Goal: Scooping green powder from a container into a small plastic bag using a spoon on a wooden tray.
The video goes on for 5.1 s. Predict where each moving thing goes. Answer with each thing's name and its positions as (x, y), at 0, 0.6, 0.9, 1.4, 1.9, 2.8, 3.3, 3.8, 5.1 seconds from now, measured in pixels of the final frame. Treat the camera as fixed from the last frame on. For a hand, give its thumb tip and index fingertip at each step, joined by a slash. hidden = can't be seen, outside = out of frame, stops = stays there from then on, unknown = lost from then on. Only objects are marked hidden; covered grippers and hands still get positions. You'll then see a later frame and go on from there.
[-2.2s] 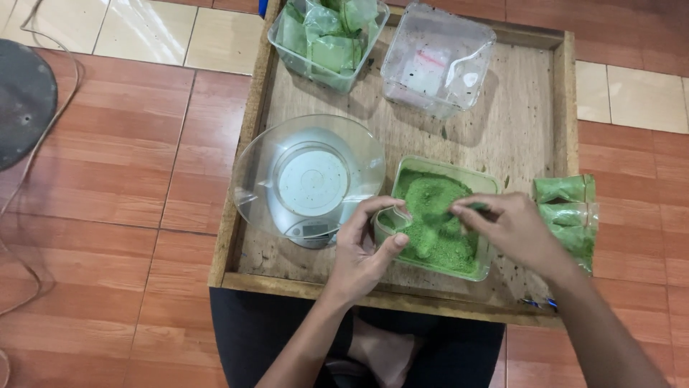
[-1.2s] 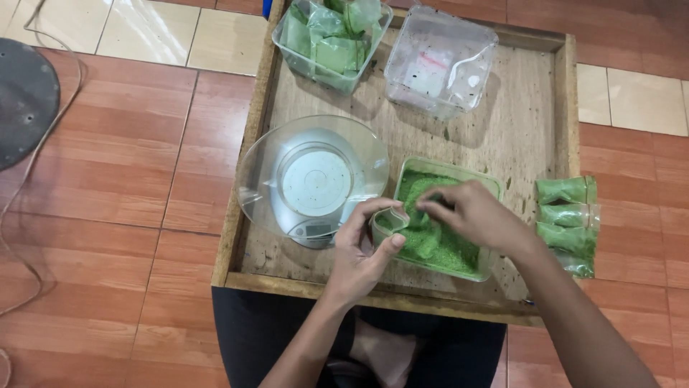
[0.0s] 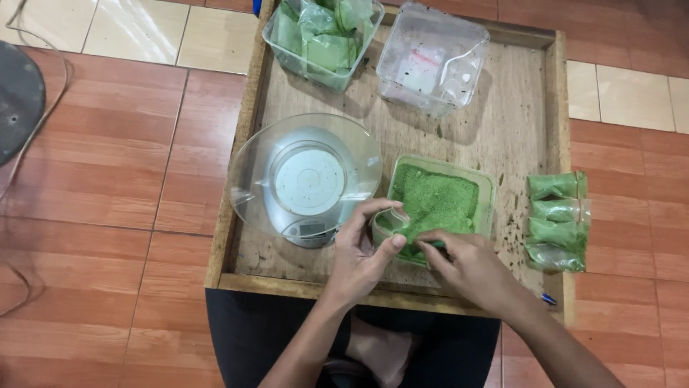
green plastic spoon: (431, 245) (440, 245) (450, 223) (423, 235) (442, 226) (414, 237) (437, 234) (419, 234) (453, 225)
right hand: (424, 253)/(417, 243) (435, 245)/(424, 234) (451, 227)/(442, 216) (424, 240)/(418, 231) (441, 227)/(432, 217) (421, 249)/(416, 242) (451, 243)/(448, 240) (416, 242)/(410, 232) (455, 230)/(452, 221)

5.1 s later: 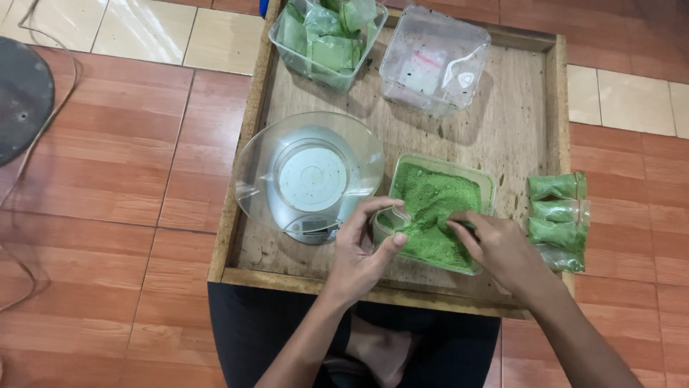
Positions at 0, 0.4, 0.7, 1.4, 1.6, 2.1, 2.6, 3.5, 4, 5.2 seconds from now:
green plastic spoon: (452, 223) (412, 231) (429, 224) (411, 229) (426, 231) (413, 224) (438, 223) (447, 225) (410, 232) (431, 232)
right hand: (454, 227)/(451, 219) (407, 243)/(402, 227) (428, 232)/(426, 221) (411, 239)/(410, 229) (426, 241)/(426, 228) (406, 235)/(395, 224) (431, 230)/(426, 221) (443, 234)/(439, 231) (413, 254)/(406, 239) (432, 240)/(424, 230)

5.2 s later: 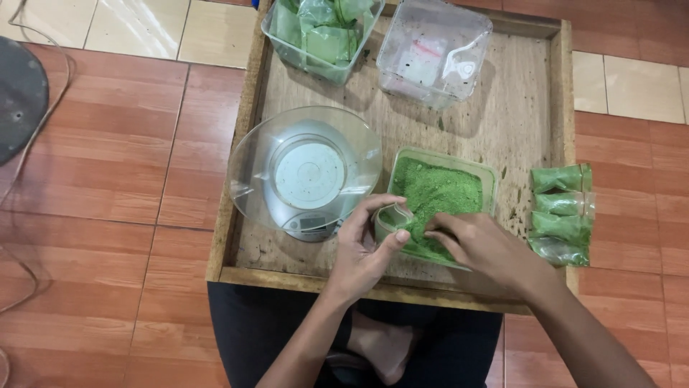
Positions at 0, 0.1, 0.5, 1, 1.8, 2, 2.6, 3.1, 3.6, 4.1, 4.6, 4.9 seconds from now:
green plastic spoon: (434, 230) (440, 228) (412, 226) (445, 221) (430, 223) (435, 218) (430, 215) (424, 225) (418, 221) (424, 219) (422, 227) (422, 227)
right hand: (435, 238)/(427, 228) (439, 230)/(433, 223) (418, 244)/(400, 224) (440, 230)/(433, 222) (426, 229)/(421, 225) (416, 218)/(414, 212) (423, 221)/(420, 218) (420, 236)/(412, 232) (404, 234)/(400, 231) (413, 231)/(407, 222) (419, 236)/(405, 227) (423, 242)/(406, 226)

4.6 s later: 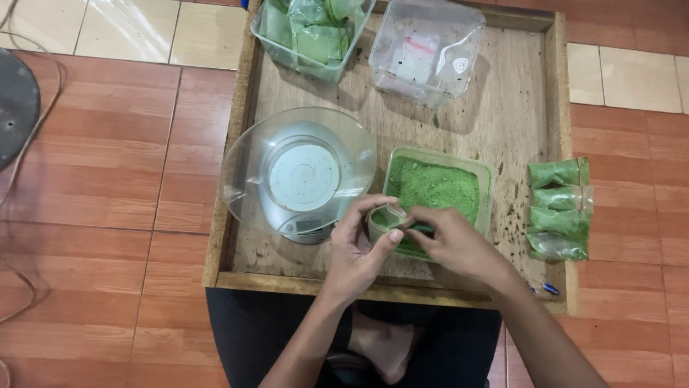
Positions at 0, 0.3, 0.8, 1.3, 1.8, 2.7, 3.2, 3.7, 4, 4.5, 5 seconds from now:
small clear plastic bag: (385, 220) (386, 220) (388, 221) (381, 216) (387, 219) (383, 221) (397, 221) (399, 223) (394, 223) (401, 226) (407, 227)
green plastic spoon: (418, 227) (418, 228) (411, 229) (419, 230) (411, 227) (436, 214) (467, 207) (457, 188) (464, 182) (442, 229) (454, 237)
left hand: (401, 229)/(393, 201) (404, 229)/(395, 202) (405, 230)/(397, 201) (397, 224)/(390, 197) (406, 228)/(397, 199) (401, 230)/(394, 201) (415, 236)/(409, 205) (421, 235)/(413, 207) (416, 233)/(408, 204) (419, 248)/(408, 204) (427, 253)/(417, 206)
right hand: (415, 237)/(400, 228) (419, 242)/(402, 226) (421, 247)/(399, 239) (435, 235)/(416, 226) (425, 232)/(406, 225) (457, 222)/(434, 209) (471, 215)/(462, 202) (458, 183)/(462, 175) (473, 183)/(467, 178) (454, 237)/(449, 232) (467, 245)/(463, 238)

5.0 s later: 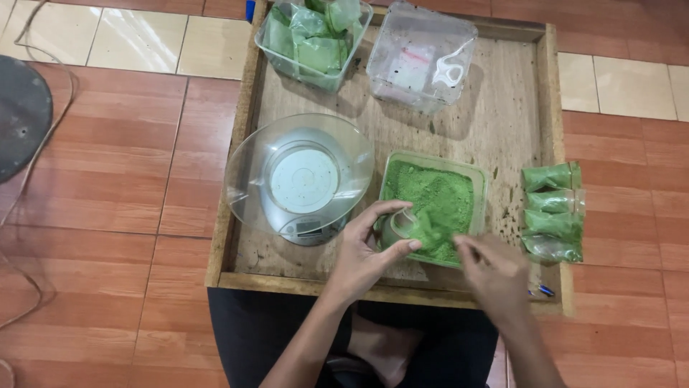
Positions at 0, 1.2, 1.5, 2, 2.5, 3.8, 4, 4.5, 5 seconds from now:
small clear plastic bag: (401, 225) (427, 221) (427, 221) (415, 210) (396, 189) (407, 197) (409, 195) (417, 199) (428, 212)
green plastic spoon: (448, 237) (486, 224) (486, 227) (495, 213) (437, 244) (454, 232) (454, 232) (475, 226) (479, 221)
left hand: (419, 249)/(410, 205) (441, 237)/(438, 197) (440, 234)/(439, 195) (436, 224)/(426, 186) (407, 201)/(405, 168) (434, 213)/(421, 177) (436, 212)/(423, 176) (437, 219)/(429, 179) (442, 228)/(442, 191)
right hand: (461, 244)/(457, 238) (519, 231)/(517, 223) (518, 232)/(521, 223) (529, 225)/(535, 216) (445, 249)/(444, 241) (466, 232)/(464, 228) (462, 235)/(463, 231) (503, 233)/(503, 227) (508, 225)/(512, 215)

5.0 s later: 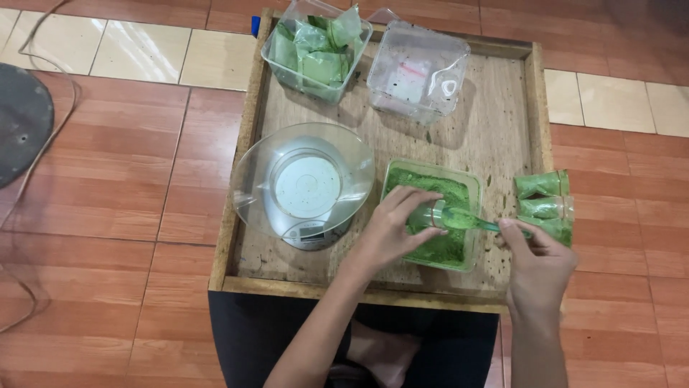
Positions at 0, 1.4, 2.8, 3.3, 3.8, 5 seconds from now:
small clear plastic bag: (427, 214) (420, 201) (425, 205) (425, 207) (430, 214) (425, 204)
green plastic spoon: (476, 223) (455, 221) (466, 219) (475, 217) (488, 219) (456, 237)
left hand: (441, 230)/(441, 194) (436, 216)/(427, 183) (439, 221)/(432, 190) (439, 218)/(431, 188) (442, 226)/(437, 191) (439, 216)/(428, 183)
right hand: (503, 227)/(507, 216) (465, 233)/(466, 227) (474, 225)/(478, 218) (502, 224)/(501, 215) (519, 223)/(521, 216) (466, 243)/(470, 234)

